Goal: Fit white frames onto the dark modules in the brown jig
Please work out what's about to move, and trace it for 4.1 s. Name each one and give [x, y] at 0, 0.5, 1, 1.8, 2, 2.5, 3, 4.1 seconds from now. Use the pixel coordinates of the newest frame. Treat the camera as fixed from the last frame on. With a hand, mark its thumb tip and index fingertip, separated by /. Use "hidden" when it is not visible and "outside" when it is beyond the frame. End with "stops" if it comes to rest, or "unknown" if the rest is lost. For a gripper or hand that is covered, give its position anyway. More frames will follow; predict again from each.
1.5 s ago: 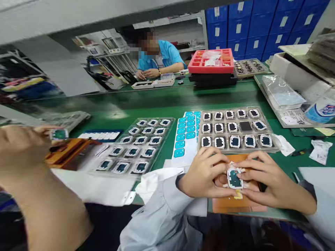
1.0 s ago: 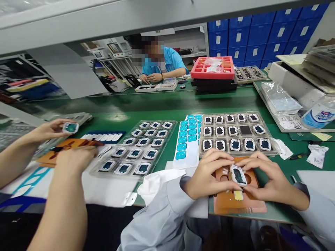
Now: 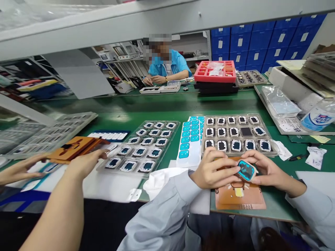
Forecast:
white watch frame: [246, 170] [253, 123] [246, 130] stops
white watch frame: [254, 120] [254, 120] [254, 120] [254, 120] [257, 120] [250, 143] [250, 162] [250, 166]
blue adhesive film piece: hidden hidden hidden hidden [209, 146] [236, 179] stops
left hand: [240, 180]/[240, 171] [199, 137]/[191, 137] [199, 140]/[191, 139] unknown
right hand: [251, 180]/[241, 159] [248, 126]/[249, 119] [247, 132]/[243, 128] [251, 126]/[250, 123] [253, 125]/[251, 123] [254, 150]/[247, 149] [255, 173]/[253, 176] [252, 178]/[247, 171]

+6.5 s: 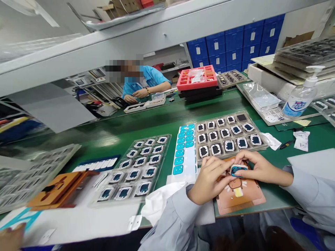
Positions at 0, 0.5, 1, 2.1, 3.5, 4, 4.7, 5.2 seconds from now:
white watch frame: [239, 169] [239, 169] [238, 166] [244, 114] hidden hidden [240, 116] [240, 116]
white watch frame: [230, 120] [230, 120] [230, 120] [230, 120] [230, 120] [233, 119] [233, 160] [234, 160]
blue adhesive film piece: [239, 170] [239, 169] [238, 166] [244, 114] hidden hidden [240, 116] [240, 116]
left hand: [235, 177]/[236, 160] [234, 175]/[237, 160] [231, 170]/[235, 156] [194, 141]/[187, 143] [191, 143]/[191, 136] [227, 174]/[234, 179] [238, 200]/[238, 186] [237, 200]/[236, 186]
right hand: [235, 172]/[235, 166] [236, 162]/[227, 160] [238, 160]/[225, 155] [243, 115]/[241, 112] [232, 126]/[231, 124] [236, 125]/[234, 123] [244, 167]/[238, 163] [246, 173]/[242, 168]

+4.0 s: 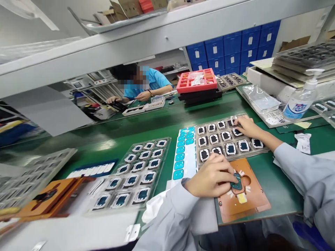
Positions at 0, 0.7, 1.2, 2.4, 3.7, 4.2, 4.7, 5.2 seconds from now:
white watch frame: [234, 121] [237, 164] [238, 165] [245, 169] [233, 171] [233, 172] [235, 171] [248, 165]
blue adhesive film piece: [237, 182] [238, 184] [237, 184] [237, 186] [233, 173] [234, 173] [235, 171] [247, 166]
left hand: [230, 179]/[237, 184] [243, 207]/[241, 192] [242, 206]/[240, 192] [237, 215]/[244, 188] [238, 186]/[231, 164] [237, 187]/[234, 167] [233, 172]/[226, 173] [216, 154]/[212, 144]
right hand: [236, 128]/[235, 126] [247, 171]/[241, 167] [250, 178]/[245, 173] [249, 178]/[242, 168] [240, 179]/[236, 172] [239, 180]/[239, 173] [243, 179]/[241, 167] [254, 175]/[243, 156]

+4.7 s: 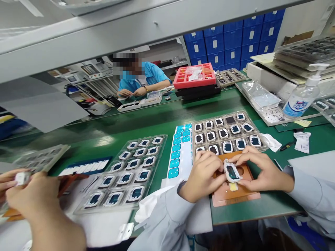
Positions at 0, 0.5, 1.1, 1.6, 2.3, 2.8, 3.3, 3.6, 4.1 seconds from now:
white watch frame: [231, 172] [246, 166] [248, 167] [248, 165] [254, 140] [251, 129] [233, 120] [229, 120] [229, 120]
blue adhesive film piece: [231, 172] [244, 166] [247, 163] [247, 161] [252, 138] [251, 129] hidden hidden hidden
blue adhesive film piece: hidden hidden hidden hidden [182, 145] [230, 178] [233, 176] [232, 176] [229, 175]
white backing sheet with blue films: [179, 151] [179, 151] [181, 157] [181, 157] [180, 154] stops
left hand: [229, 172]/[222, 173] [212, 153]/[208, 142] [181, 160]/[171, 152] [183, 159]/[171, 154] [184, 151]/[185, 147] [225, 174]/[238, 175] [226, 179]/[238, 183] [226, 180]/[240, 179] [232, 186]/[233, 180]
right hand: [239, 179]/[238, 168] [251, 176]/[240, 156] [257, 170]/[241, 154] [256, 168]/[240, 153] [258, 141]/[249, 134] [254, 132]/[250, 125] [234, 122]/[230, 116] [233, 122]/[230, 120] [231, 127]/[228, 128]

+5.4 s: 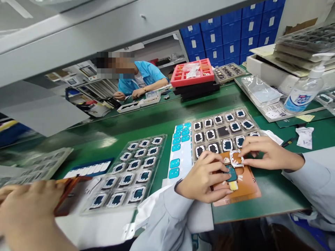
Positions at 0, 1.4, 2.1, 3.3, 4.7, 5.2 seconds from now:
white watch frame: [237, 158] [229, 171] [230, 172] [238, 168] [237, 162] [237, 163]
blue adhesive film piece: [231, 173] [229, 173] [230, 173] [237, 167] [236, 161] [236, 162]
white backing sheet with blue films: [180, 152] [180, 152] [180, 152] [180, 152] [181, 159] [183, 162]
left hand: [233, 193]/[233, 180] [232, 183]/[226, 162] [235, 190]/[227, 164] [232, 174]/[232, 160] [177, 167]/[171, 162] [178, 170]/[171, 166]
right hand: [243, 162]/[239, 160] [235, 179]/[233, 172] [235, 179]/[233, 171] [243, 179]/[234, 156] [242, 169]/[237, 154] [241, 169]/[236, 155]

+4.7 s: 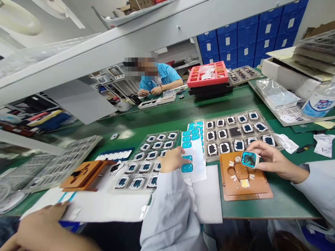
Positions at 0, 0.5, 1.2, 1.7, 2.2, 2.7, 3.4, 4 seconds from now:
white watch frame: [250, 160] [251, 161] [250, 160] [254, 151] [261, 136] [242, 128] [234, 131] [234, 131]
blue adhesive film piece: [249, 160] [249, 161] [247, 160] [252, 152] [259, 136] hidden hidden hidden
blue adhesive film piece: [187, 160] [187, 160] [190, 159] [239, 166] [242, 172] [245, 172] [243, 178] hidden
left hand: [189, 161]/[184, 156] [189, 164]/[183, 160] [188, 163]/[190, 160] [233, 169]/[240, 172] [235, 173]/[245, 177] [236, 180]/[246, 183] [252, 219]/[242, 192] [244, 227]/[245, 197]
right hand: [254, 167]/[249, 153] [253, 167]/[248, 154] [253, 166]/[247, 154] [259, 156]/[251, 146] [260, 141]/[258, 131] [243, 133]/[239, 128] [230, 149]/[224, 142] [230, 146]/[228, 142]

